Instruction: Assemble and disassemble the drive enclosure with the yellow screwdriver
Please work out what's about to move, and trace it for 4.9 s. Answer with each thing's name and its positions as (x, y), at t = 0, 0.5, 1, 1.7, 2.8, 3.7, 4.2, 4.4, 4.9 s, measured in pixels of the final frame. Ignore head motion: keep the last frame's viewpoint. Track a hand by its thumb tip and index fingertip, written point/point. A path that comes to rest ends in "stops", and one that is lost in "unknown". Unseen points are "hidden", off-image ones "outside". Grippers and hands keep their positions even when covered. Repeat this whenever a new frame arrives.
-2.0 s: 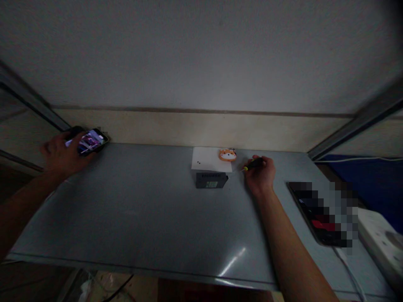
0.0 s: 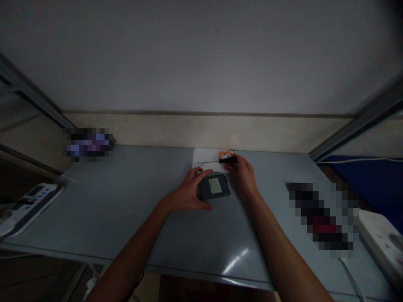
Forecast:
black and yellow screwdriver: (224, 160) (229, 159) (230, 159) (230, 159) (225, 162) (220, 161) (229, 158) (244, 160) (245, 162)
dark gray drive enclosure body: (214, 186) (214, 182) (212, 179) (208, 178) (209, 178) stops
tiny black screw: (198, 163) (198, 163) (198, 163) (198, 163) (198, 163) (199, 163) (205, 161) (218, 168) hidden
left hand: (211, 208)/(212, 171) (210, 192)/(206, 168) (205, 179)/(206, 174) (197, 168)/(199, 175) (196, 177)/(199, 172) (193, 175)/(199, 174) (192, 175)/(198, 170) (205, 182)/(213, 177) (212, 183)/(220, 172)
right hand: (236, 155)/(231, 155) (244, 154)/(238, 154) (246, 154)/(241, 153) (248, 153)/(243, 153) (242, 152)/(235, 154) (233, 155)/(227, 155) (246, 152)/(240, 151) (261, 152)/(254, 151) (261, 153)/(254, 153)

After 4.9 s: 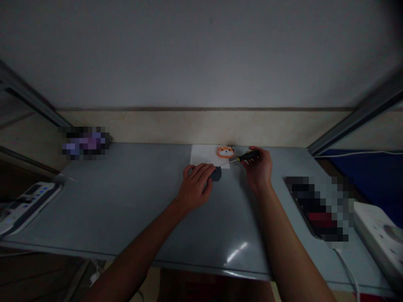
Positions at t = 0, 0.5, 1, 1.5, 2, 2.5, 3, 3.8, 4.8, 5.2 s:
black and yellow screwdriver: (242, 158) (242, 157) (244, 158) (244, 159) (244, 159) (243, 159) (244, 159) (250, 159) (253, 161) (248, 164)
dark gray drive enclosure body: (209, 174) (209, 174) (209, 174) (206, 174) (206, 174) (206, 174) (206, 174) (206, 174) (206, 181) (206, 183)
left hand: (210, 179)/(217, 168) (211, 180)/(219, 169) (212, 180)/(218, 169) (196, 174)/(200, 162) (189, 168)/(195, 166) (188, 169)/(195, 168) (190, 169)/(195, 168) (197, 176)/(200, 167) (197, 172)/(200, 170) (201, 177)/(203, 168)
right hand: (258, 148)/(252, 148) (257, 148)/(252, 149) (258, 149)/(253, 149) (259, 150)/(254, 150) (259, 151)/(253, 150) (257, 150)/(252, 150) (257, 150)/(253, 151) (263, 151)/(258, 151) (265, 152)/(262, 153) (260, 148)/(255, 151)

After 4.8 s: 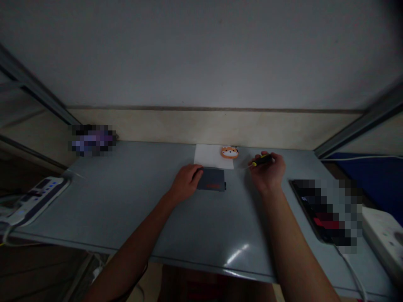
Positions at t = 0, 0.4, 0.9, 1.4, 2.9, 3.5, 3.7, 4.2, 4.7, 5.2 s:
black and yellow screwdriver: (258, 162) (252, 165) (228, 178) (214, 179) (230, 177) (240, 170) (239, 171) (244, 169) (249, 167) (247, 167)
left hand: (202, 172)/(204, 170) (205, 177)/(207, 168) (206, 179)/(208, 171) (207, 178)/(208, 171) (206, 178)/(208, 171) (217, 193)/(221, 185) (219, 194)/(220, 187) (220, 191)/(220, 189) (210, 175)/(210, 174) (208, 173)/(209, 173)
right hand: (270, 154)/(267, 154) (266, 149)/(260, 152) (236, 162)/(229, 171) (223, 165)/(216, 172) (235, 156)/(231, 166) (254, 151)/(245, 158) (252, 152)/(244, 158) (261, 151)/(251, 157) (267, 152)/(257, 156) (266, 152)/(255, 156)

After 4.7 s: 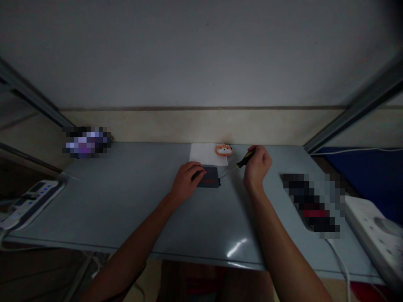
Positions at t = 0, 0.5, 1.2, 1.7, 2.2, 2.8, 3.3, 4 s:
black and yellow screwdriver: (241, 163) (240, 163) (238, 164) (232, 166) (233, 165) (238, 164) (237, 164) (222, 166)
dark gray drive enclosure body: (206, 178) (205, 178) (205, 178) (205, 178) (205, 178) (206, 181) (197, 190) (193, 190)
gray enclosure cover with red lettering: (207, 175) (206, 175) (207, 176) (205, 176) (205, 176) (206, 179) (197, 188) (193, 189)
left hand: (204, 172)/(205, 171) (203, 170)/(204, 171) (203, 171)/(204, 172) (198, 151)/(198, 152) (200, 155)/(200, 153) (203, 177)/(203, 168) (197, 172)/(201, 172) (197, 177)/(200, 172)
right hand: (257, 148)/(249, 152) (256, 148)/(247, 152) (251, 148)/(243, 152) (244, 150)/(236, 154) (243, 150)/(237, 154) (249, 150)/(243, 152) (249, 150)/(242, 153) (234, 149)/(227, 155)

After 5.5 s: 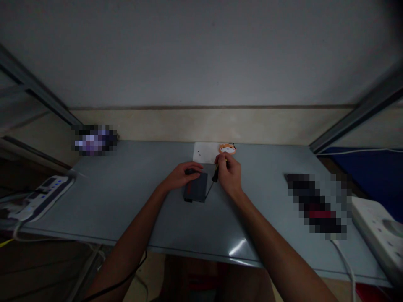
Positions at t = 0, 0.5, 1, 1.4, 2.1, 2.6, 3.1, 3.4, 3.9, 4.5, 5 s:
black and yellow screwdriver: (215, 176) (215, 176) (218, 175) (238, 158) (227, 158) (231, 156) (233, 156) (234, 157) (244, 165) (231, 173) (230, 176)
dark gray drive enclosure body: (196, 187) (196, 187) (196, 187) (205, 186) (207, 185) (207, 185) (207, 185) (207, 185) (208, 184) (215, 177) (215, 178)
gray enclosure cover with red lettering: (196, 186) (196, 186) (196, 186) (205, 185) (207, 184) (207, 184) (207, 184) (207, 184) (208, 182) (216, 175) (216, 175)
tiny black screw: hidden hidden (207, 197) (215, 169) (206, 164) (200, 155) (205, 154) stops
left hand: (201, 175)/(203, 170) (200, 175)/(202, 170) (200, 175)/(203, 170) (200, 173)/(204, 164) (206, 166)/(207, 166) (199, 156)/(200, 156) (202, 152)/(202, 153) (201, 152)/(202, 153) (207, 196)/(210, 171) (215, 189)/(215, 166) (215, 189)/(215, 166)
right hand: (220, 156)/(216, 165) (220, 156)/(217, 165) (224, 154)/(221, 163) (257, 145)/(247, 150) (245, 145)/(236, 150) (251, 144)/(241, 149) (251, 145)/(242, 149) (251, 145)/(242, 150) (256, 146)/(250, 150) (231, 151)/(231, 160) (232, 153)/(232, 162)

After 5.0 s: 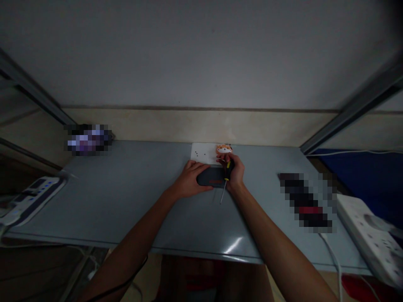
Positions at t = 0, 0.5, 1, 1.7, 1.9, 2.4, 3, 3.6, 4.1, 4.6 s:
black and yellow screwdriver: (227, 175) (220, 175) (211, 177) (202, 178) (205, 175) (216, 171) (231, 165) (238, 162) stops
dark gray drive enclosure body: (212, 178) (210, 177) (207, 177) (204, 179) (203, 178) (201, 174) (203, 176) stops
gray enclosure cover with red lettering: (213, 175) (210, 174) (208, 174) (206, 175) (206, 175) (213, 175) (225, 175) (230, 175) stops
left hand: (212, 189)/(212, 167) (212, 189)/(212, 164) (210, 185)/(213, 169) (208, 183)/(212, 171) (207, 189)/(209, 165) (203, 188)/(203, 164) (203, 185)/(203, 165) (209, 185)/(210, 168) (210, 185)/(211, 170) (211, 175)/(211, 175)
right hand: (229, 153)/(229, 162) (237, 163)/(227, 169) (224, 172)/(218, 174) (206, 172)/(203, 173) (211, 168)/(207, 170) (224, 159)/(222, 161) (245, 153)/(241, 157) (254, 148)/(248, 153) (248, 149)/(242, 154) (260, 147)/(249, 154)

